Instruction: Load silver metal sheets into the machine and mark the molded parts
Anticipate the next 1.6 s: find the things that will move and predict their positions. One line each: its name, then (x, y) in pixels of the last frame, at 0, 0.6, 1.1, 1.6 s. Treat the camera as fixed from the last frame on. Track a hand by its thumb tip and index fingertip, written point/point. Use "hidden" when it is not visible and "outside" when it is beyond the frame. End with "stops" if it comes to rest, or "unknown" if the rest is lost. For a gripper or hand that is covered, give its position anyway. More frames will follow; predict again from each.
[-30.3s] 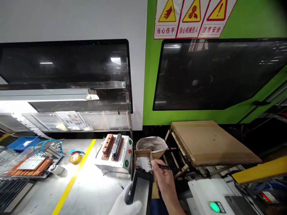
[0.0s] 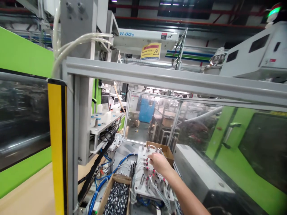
right hand: (151, 162)/(149, 164) outside (149, 168)/(147, 170) (149, 170)/(147, 171)

